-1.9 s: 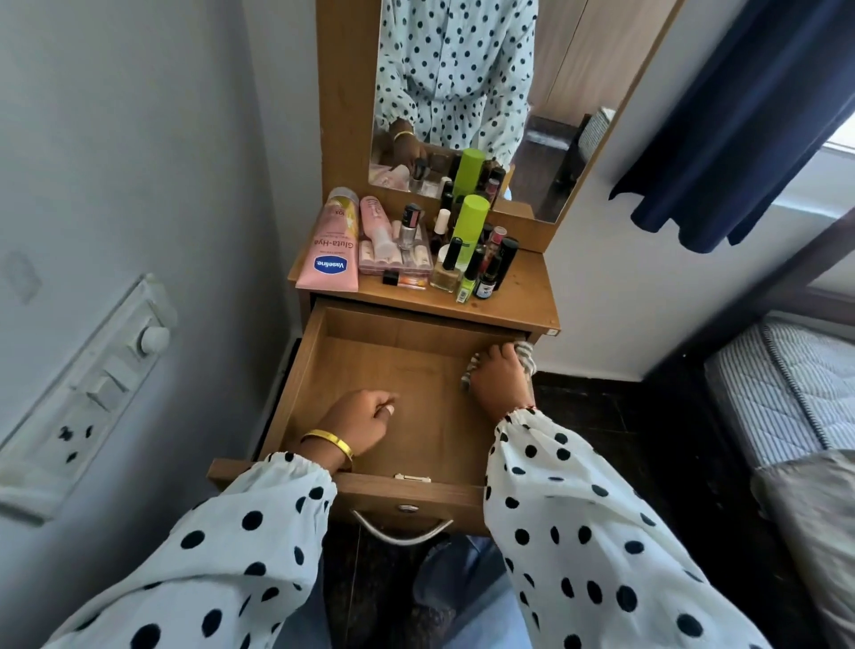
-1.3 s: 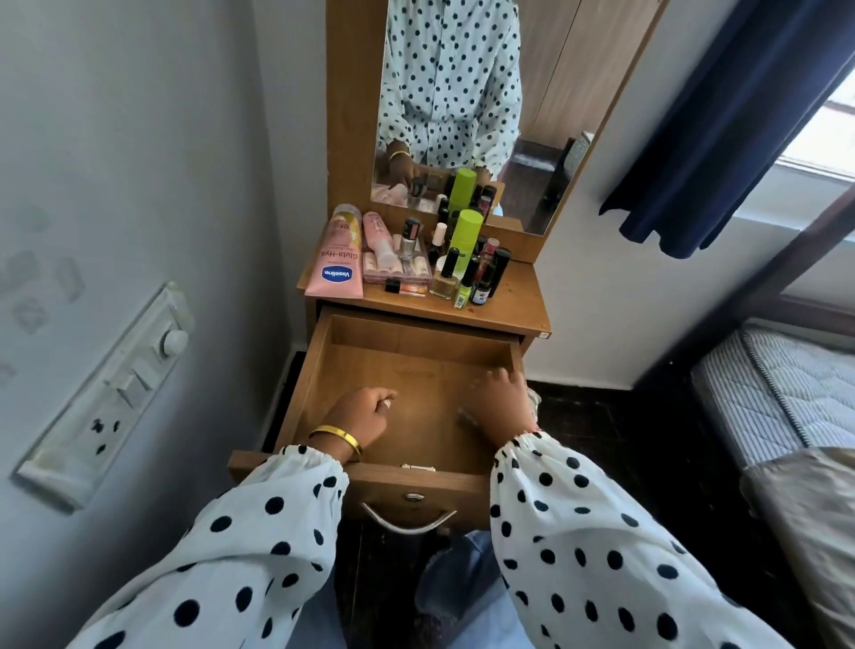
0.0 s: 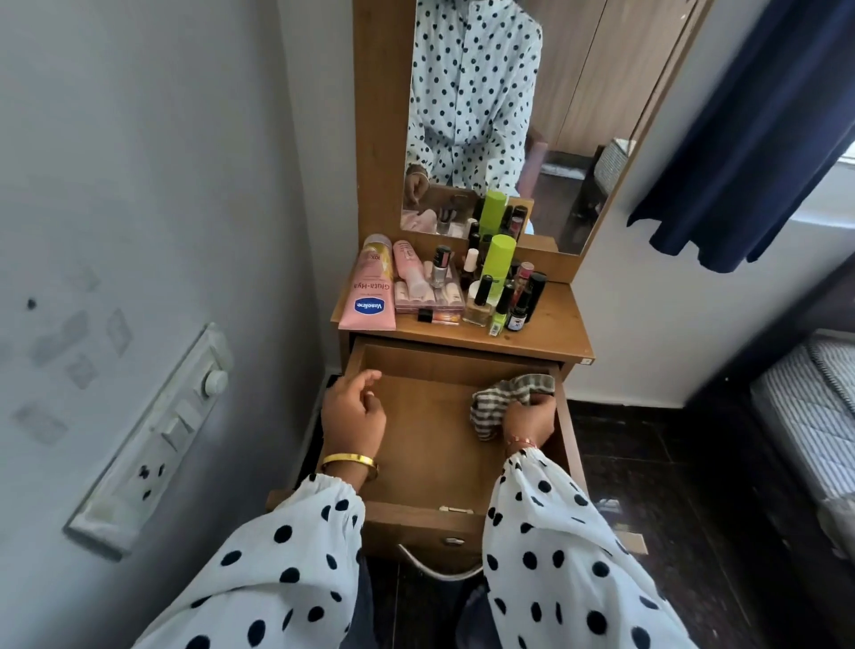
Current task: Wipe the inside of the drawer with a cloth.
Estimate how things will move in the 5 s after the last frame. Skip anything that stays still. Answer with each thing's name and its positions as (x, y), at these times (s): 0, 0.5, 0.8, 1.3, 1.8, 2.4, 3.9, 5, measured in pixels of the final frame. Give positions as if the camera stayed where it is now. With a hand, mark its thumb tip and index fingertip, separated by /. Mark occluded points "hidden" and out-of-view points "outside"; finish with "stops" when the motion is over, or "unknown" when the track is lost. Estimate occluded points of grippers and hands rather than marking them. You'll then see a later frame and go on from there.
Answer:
checkered cloth: (502, 401) (449, 386) (376, 378) (395, 503) (438, 385) (422, 458) (441, 449) (428, 440)
left hand: (366, 394)/(376, 372) (351, 405)/(334, 372) (349, 405)/(338, 377) (347, 407)/(332, 374) (359, 410)/(344, 376) (366, 414)/(360, 384) (374, 398)/(379, 369) (416, 438)/(422, 419)
right hand: (522, 406)/(529, 398) (455, 387)/(487, 368) (373, 407)/(376, 366) (358, 484)/(357, 458) (443, 394)/(443, 380) (425, 457)/(426, 429) (452, 450)/(435, 451) (448, 411)/(451, 396)

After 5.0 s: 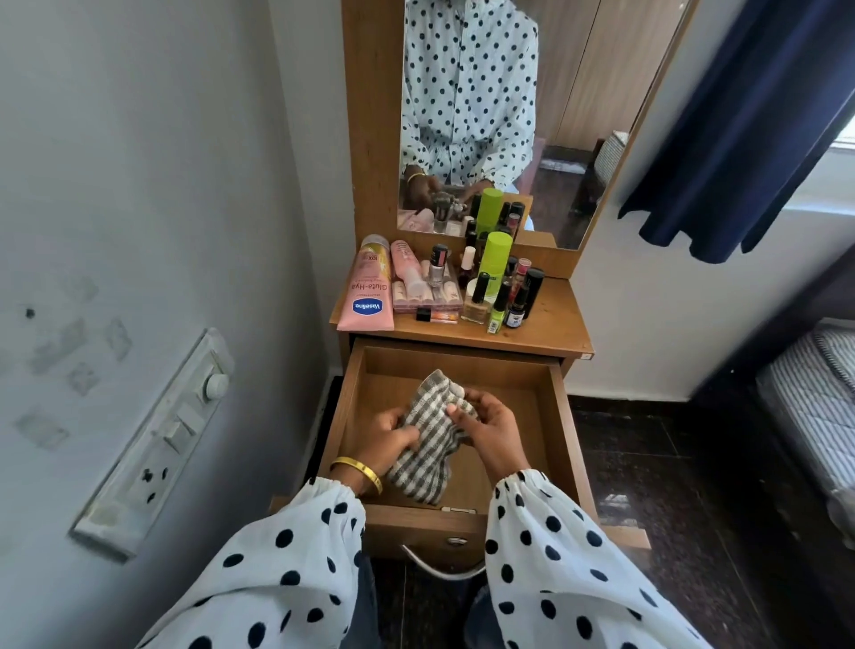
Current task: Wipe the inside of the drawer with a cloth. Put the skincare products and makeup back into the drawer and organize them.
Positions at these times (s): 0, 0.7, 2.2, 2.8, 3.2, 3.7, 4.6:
checkered cloth: (429, 439) (430, 436) (572, 327) (562, 308) (554, 288) (556, 286) (562, 299)
left hand: (417, 437)/(423, 418) (433, 426)/(421, 421) (523, 330)/(531, 318) (536, 342)/(548, 322) (537, 336)/(551, 314) (526, 328)/(541, 307) (343, 317)/(349, 308)
right hand: (448, 409)/(451, 394) (463, 394)/(461, 399) (584, 315)/(587, 312) (559, 328)/(557, 316) (551, 304)/(546, 292) (557, 288)/(552, 278) (378, 325)/(367, 302)

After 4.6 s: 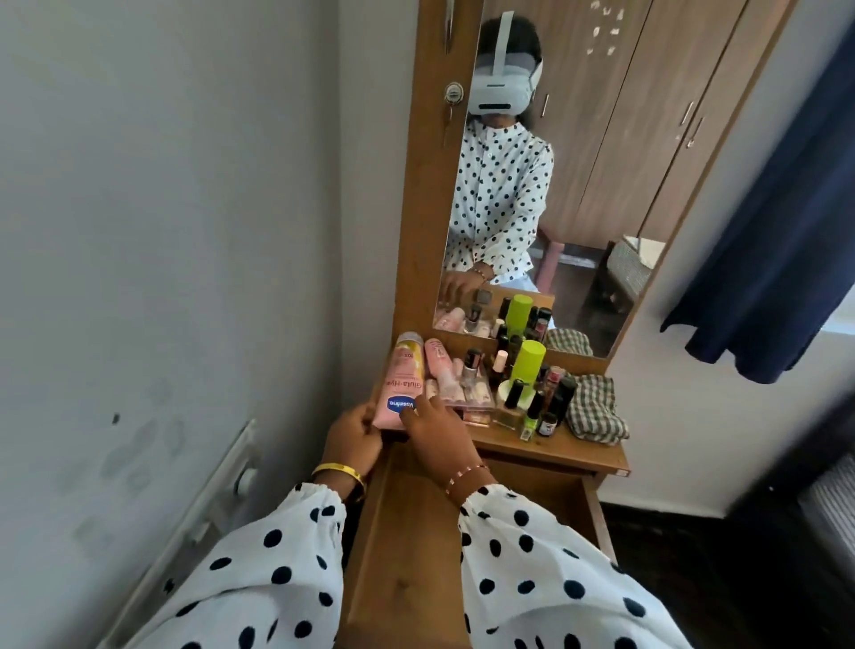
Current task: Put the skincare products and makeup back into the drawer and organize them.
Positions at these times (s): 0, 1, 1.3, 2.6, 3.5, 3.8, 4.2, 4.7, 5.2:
large pink Vaseline tube: (402, 384) (399, 411) (413, 435) (443, 614) stops
small pink tube: (442, 369) (442, 369) (442, 369) (442, 369) (442, 369) (442, 369) (442, 369) (437, 357) (415, 402)
left hand: (380, 418)/(385, 407) (387, 398)/(394, 408) (409, 437)/(405, 419) (412, 576)/(424, 562) (423, 561)/(425, 554) (412, 527)/(424, 521) (421, 426)/(423, 419) (415, 406)/(428, 397) (407, 401)/(407, 398)
right hand: (413, 427)/(403, 401) (429, 502)/(424, 460) (439, 467)/(447, 422) (446, 592)/(442, 579) (462, 562)/(454, 557) (447, 535)/(439, 528) (448, 413)/(444, 398) (441, 382)/(436, 359) (417, 447)/(420, 426)

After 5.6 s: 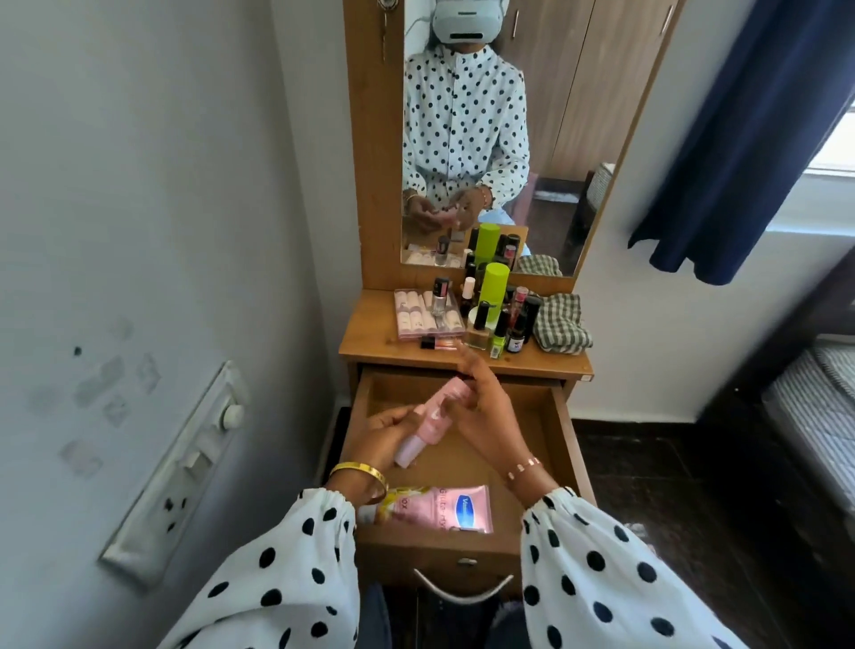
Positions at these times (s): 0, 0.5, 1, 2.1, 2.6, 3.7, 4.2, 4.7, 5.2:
small pink tube: (434, 419) (487, 478) (518, 522) stops
clear nail polish bottle with black cap: (477, 331) (477, 331) (477, 331) (477, 331) (477, 331) (485, 329) (465, 351) (389, 406) (383, 410)
green nail polish bottle with black cap: (498, 339) (498, 339) (498, 339) (498, 339) (498, 339) (506, 340) (486, 362) (420, 415) (401, 412)
left hand: (420, 408)/(428, 410) (467, 469)/(473, 462) (473, 492)/(481, 495) (470, 466)/(479, 465) (462, 368)/(470, 366) (484, 315)/(489, 301) (457, 327)/(473, 309) (386, 388)/(399, 374) (374, 391)/(392, 382)
right hand: (442, 400)/(449, 349) (491, 479)/(492, 467) (527, 513)/(516, 496) (504, 479)/(491, 470) (511, 331)/(503, 321) (517, 320)/(512, 305) (499, 341)/(493, 326) (430, 394)/(421, 382) (410, 394)/(401, 384)

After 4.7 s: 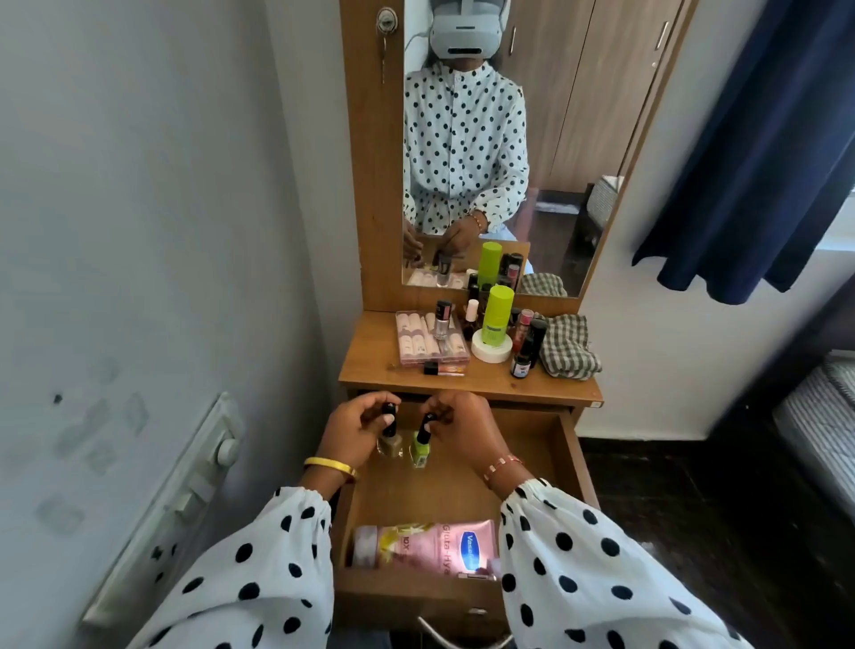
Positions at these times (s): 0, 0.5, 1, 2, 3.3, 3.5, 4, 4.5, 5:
green nail polish bottle with black cap: (421, 444) (400, 436) (393, 433) (389, 431) hidden hidden hidden hidden hidden
peach lip gloss with black cap: (445, 369) (445, 369) (445, 369) (445, 369) (444, 369) (443, 370) (447, 400) (457, 402) (468, 409)
left hand: (386, 417)/(399, 402) (373, 418)/(392, 407) (362, 459)/(378, 437) (372, 405)/(381, 397) (426, 380)/(427, 361) (424, 381)/(426, 363) (429, 380)/(427, 376) (444, 381)/(449, 377) (459, 381)/(463, 379)
right hand: (431, 422)/(422, 409) (410, 420)/(401, 409) (404, 421)/(393, 407) (395, 412)/(385, 405) (463, 369)/(454, 346) (457, 372)/(450, 352) (453, 409)/(455, 401) (460, 417)/(459, 412) (547, 341)/(539, 327)

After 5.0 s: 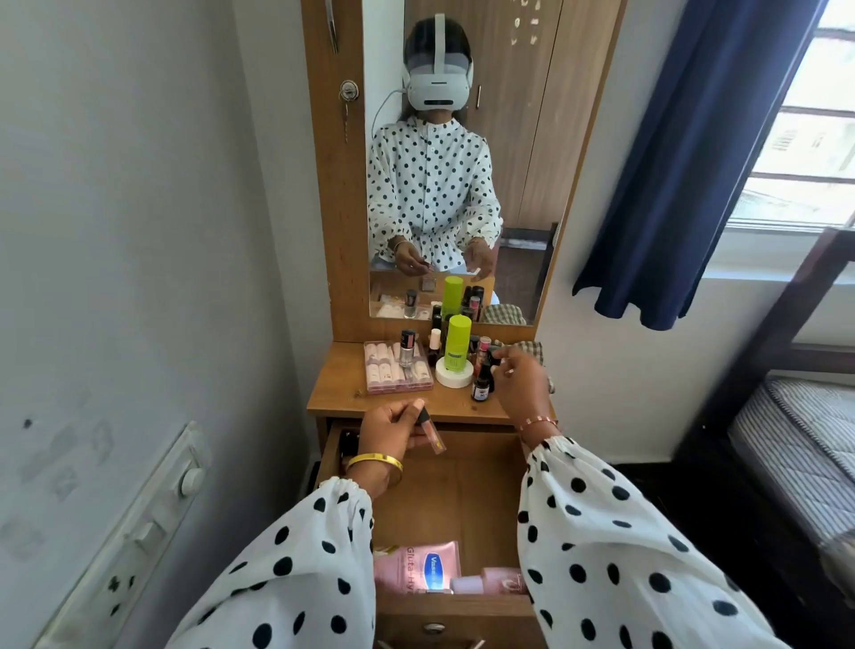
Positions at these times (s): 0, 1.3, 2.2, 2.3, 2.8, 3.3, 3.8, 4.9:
peach lip gloss with black cap: (430, 431) (433, 436) (432, 490) (442, 501) (445, 508) (448, 507) (447, 504) (424, 504)
black cosmetic tube: (496, 363) (502, 370) (481, 451) (500, 455) (513, 462) (508, 457) stops
left hand: (420, 403)/(425, 402) (415, 415)/(428, 413) (433, 480)/(434, 462) (443, 494)/(442, 474) (446, 504)/(445, 485) (448, 501)/(448, 483) (446, 496)/(446, 480) (427, 507)/(434, 494)
right hand: (501, 365)/(494, 352) (519, 378)/(529, 365) (497, 437)/(501, 426) (510, 446)/(514, 432) (524, 454)/(518, 444) (521, 446)/(517, 444) (515, 448)/(516, 445) (518, 454)/(510, 452)

